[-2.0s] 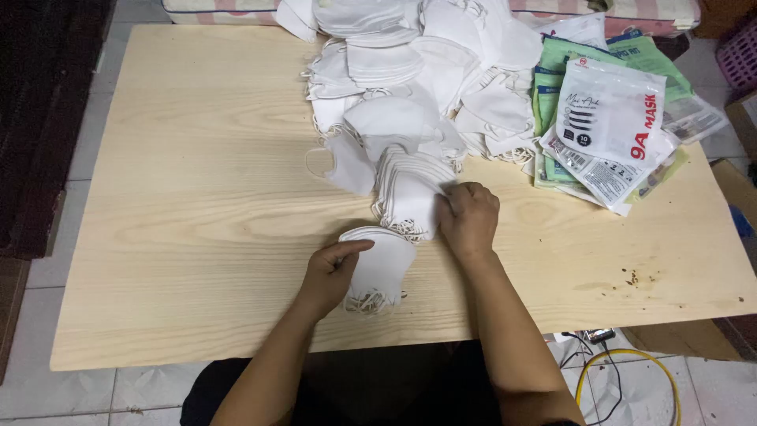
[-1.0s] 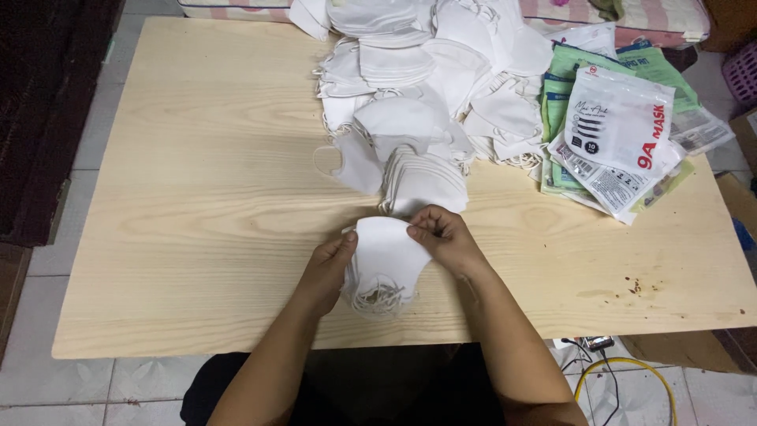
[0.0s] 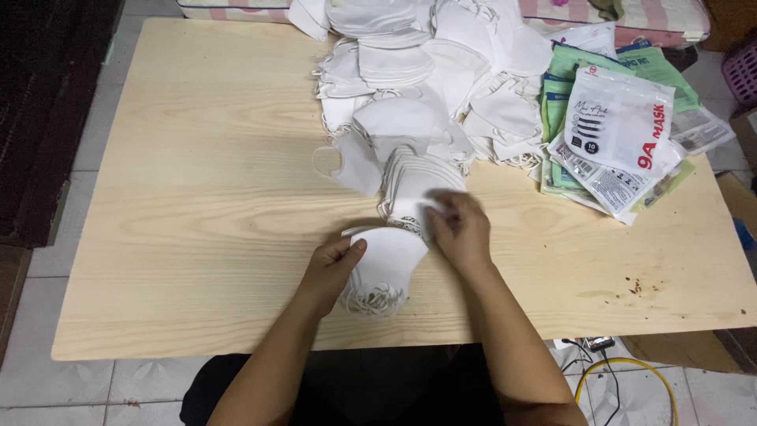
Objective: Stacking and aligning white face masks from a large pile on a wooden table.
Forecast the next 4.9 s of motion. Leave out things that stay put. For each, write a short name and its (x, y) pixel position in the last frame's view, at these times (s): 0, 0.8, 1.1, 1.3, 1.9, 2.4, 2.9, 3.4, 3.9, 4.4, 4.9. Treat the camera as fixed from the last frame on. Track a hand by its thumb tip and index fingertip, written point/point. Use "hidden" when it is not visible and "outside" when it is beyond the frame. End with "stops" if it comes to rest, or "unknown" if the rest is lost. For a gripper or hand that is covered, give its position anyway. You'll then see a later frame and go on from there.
stack of white face masks: (382, 266) (380, 261) (376, 258) (369, 258) (379, 260) (360, 261) (380, 260) (380, 261) (380, 260) (374, 260) (382, 259)
white face mask: hidden (421, 200) (438, 189) (423, 231) (385, 249) (404, 240) (386, 252) hidden hidden hidden hidden
white face mask: hidden hidden hidden hidden hidden hidden hidden (418, 193) (424, 192) (391, 251) (388, 252)
left hand: (364, 243)/(370, 241) (351, 237)/(359, 232) (344, 233)/(356, 231) (345, 237)/(355, 234) (348, 229)/(366, 230) (342, 225)/(359, 227) (357, 235)/(365, 232) (355, 237)/(363, 235) (356, 238)/(363, 234) (346, 229)/(359, 229) (353, 234)/(364, 233)
right hand: (422, 211)/(433, 196) (449, 201)/(454, 193) (469, 191)/(469, 185) (454, 207)/(452, 202) (405, 231)/(402, 230) (429, 218)/(425, 214) (421, 207)/(427, 191) (442, 208)/(453, 194) (445, 197)/(456, 191) (402, 240)/(407, 233) (423, 206)/(435, 195)

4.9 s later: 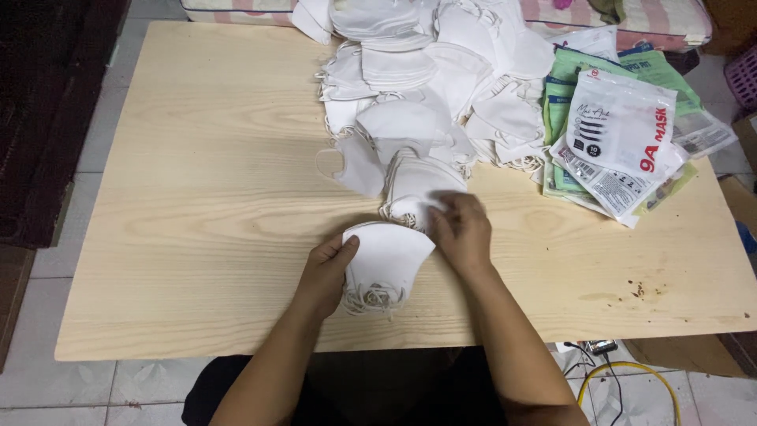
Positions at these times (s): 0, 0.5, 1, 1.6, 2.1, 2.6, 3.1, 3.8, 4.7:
white face mask: hidden (423, 197) (391, 239) (391, 255) hidden hidden hidden hidden hidden
white face mask: hidden hidden hidden (422, 191) (446, 194) (387, 242) (393, 253) hidden hidden
white face mask: hidden hidden hidden hidden hidden hidden (422, 187) (450, 183) (394, 249)
right hand: (425, 209)/(437, 197) (441, 202)/(452, 193) (405, 226)/(413, 223) (443, 208)/(468, 181) (478, 194)/(484, 190) (415, 227)/(420, 226) (440, 207)/(465, 183) (485, 190)/(489, 182) (445, 202)/(455, 197)

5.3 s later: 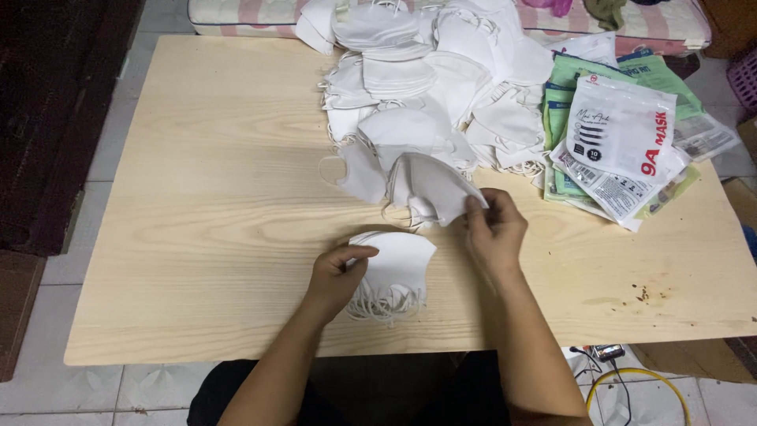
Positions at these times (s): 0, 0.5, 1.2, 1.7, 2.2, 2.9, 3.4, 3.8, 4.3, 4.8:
stack of white face masks: (390, 270) (384, 270) (410, 272) (415, 264) (419, 257) (422, 260) (402, 270) (410, 260) (427, 261) (403, 278)
white face mask: (441, 187) (395, 256) hidden hidden hidden hidden hidden hidden hidden hidden
white face mask: hidden hidden (428, 184) (442, 201) (389, 240) (391, 244) (424, 225) (395, 244) hidden hidden
left hand: (364, 260)/(375, 250) (359, 242)/(363, 244) (364, 252)/(365, 241) (352, 243)/(358, 236) (348, 240)/(354, 229) (349, 239)/(358, 238) (354, 243)/(360, 236) (353, 241)/(360, 230) (365, 246)/(365, 232) (296, 224)/(295, 218)
right hand: (471, 202)/(474, 196) (424, 243)/(423, 237) (452, 198)/(470, 176) (482, 199)/(486, 193) (424, 222)/(425, 216) (429, 230)/(426, 227) (471, 208)/(473, 202) (432, 223)/(433, 218) (425, 223)/(425, 224) (380, 290)/(381, 241)

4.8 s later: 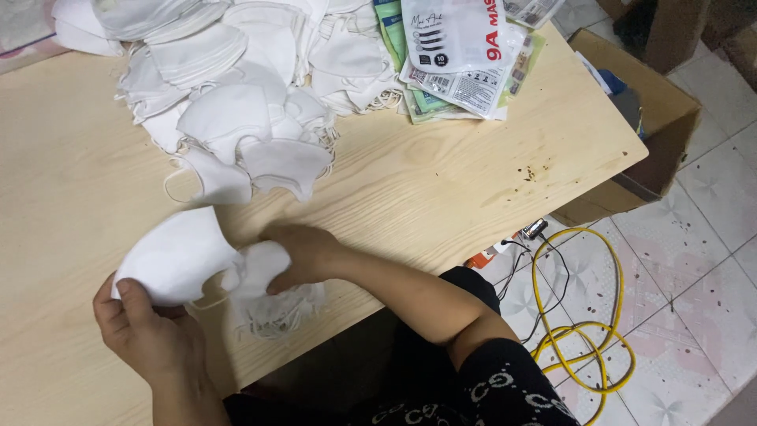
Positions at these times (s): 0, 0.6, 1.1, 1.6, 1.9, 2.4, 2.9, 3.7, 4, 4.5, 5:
stack of white face masks: (270, 284) (297, 186) (308, 176) stops
second stack of white face masks: (177, 257) (265, 265) (240, 258) (262, 268) (263, 268) (246, 275) (260, 271) (276, 270) stops
white face mask: hidden hidden (296, 189) (269, 268) (270, 265) (263, 233) (267, 269) hidden hidden hidden hidden
left hand: (125, 282)/(124, 276) (223, 265)/(222, 250) (196, 266)/(201, 250) (208, 264)/(219, 248) (213, 264)/(223, 251) (202, 262)/(218, 267) (201, 262)/(225, 253) (242, 267)/(233, 246) stops
right hand: (273, 297)/(259, 245) (310, 193)/(308, 143) (305, 181)/(307, 165) (275, 235)/(275, 230) (278, 232)/(276, 227) (285, 211)/(287, 205) (275, 244)/(273, 237) (315, 197)/(319, 145) (317, 196)/(322, 146) (323, 189)/(324, 142) (326, 170)/(329, 164)

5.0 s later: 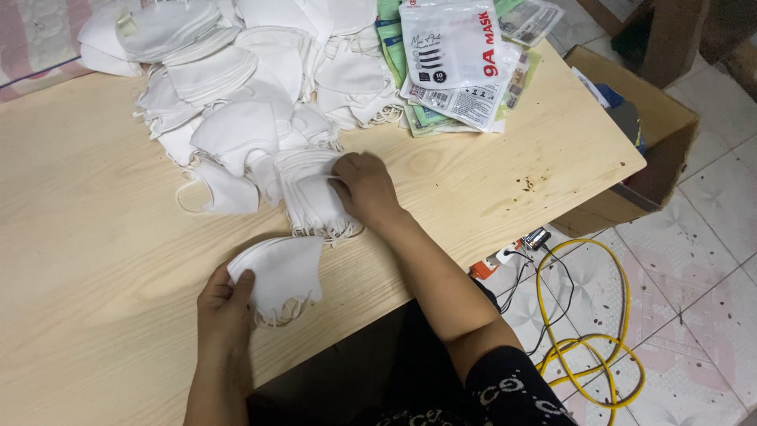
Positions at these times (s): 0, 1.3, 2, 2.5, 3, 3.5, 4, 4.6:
second stack of white face masks: (282, 273) (286, 276) (281, 276) (286, 281) (297, 275) stops
white face mask: (322, 201) (290, 274) hidden hidden hidden hidden hidden hidden
white face mask: hidden hidden (302, 213) (286, 270) (300, 269) hidden hidden hidden
white face mask: hidden hidden hidden hidden hidden (314, 199) (313, 219) (296, 267)
left hand: (249, 272)/(248, 253) (252, 276)/(232, 243) (249, 278)/(256, 263) (255, 266)/(261, 261) (259, 266)/(264, 260) stops
right hand: (331, 179)/(334, 174) (322, 200)/(333, 156) (311, 195)/(312, 185) (282, 254)/(283, 241) (298, 224)/(294, 213) (326, 199)/(328, 160) (325, 183)/(323, 178) (293, 236)/(292, 227)

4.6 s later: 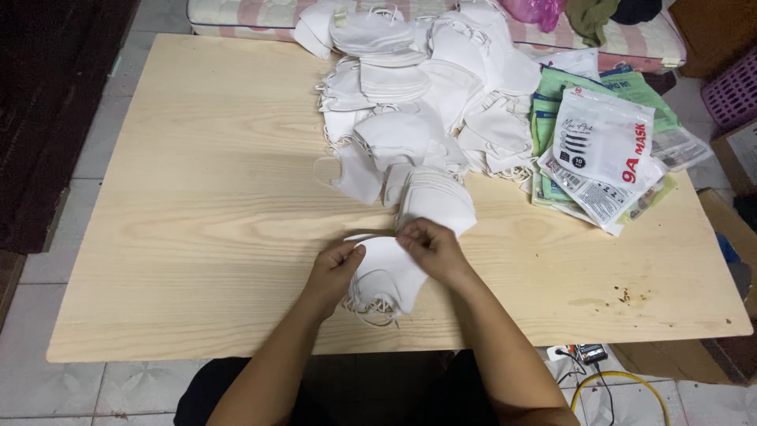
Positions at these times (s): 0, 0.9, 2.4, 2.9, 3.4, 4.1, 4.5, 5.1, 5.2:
second stack of white face masks: (384, 275) (388, 269) (389, 278) (507, 229) (516, 216) stops
small stack of white face masks: hidden hidden (329, 229) (349, 247) (389, 264) (387, 264) (365, 253) (387, 277) (389, 278)
white face mask: hidden hidden hidden hidden hidden (424, 227) (417, 279) (391, 276) (393, 278)
left hand: (363, 245)/(372, 243) (352, 245)/(363, 237) (286, 224)/(295, 215) (318, 227)/(322, 217) (365, 245)/(372, 236) (362, 245)/(367, 236) (356, 239)/(360, 232) (368, 247)/(373, 241) (371, 249)/(374, 243)
right hand: (400, 239)/(401, 232) (450, 208)/(455, 201) (375, 273)/(377, 231) (434, 223)/(439, 198) (435, 224)/(446, 210) (437, 224)/(446, 214) (417, 248)/(415, 236) (386, 252)/(391, 247) (388, 251)/(393, 245)

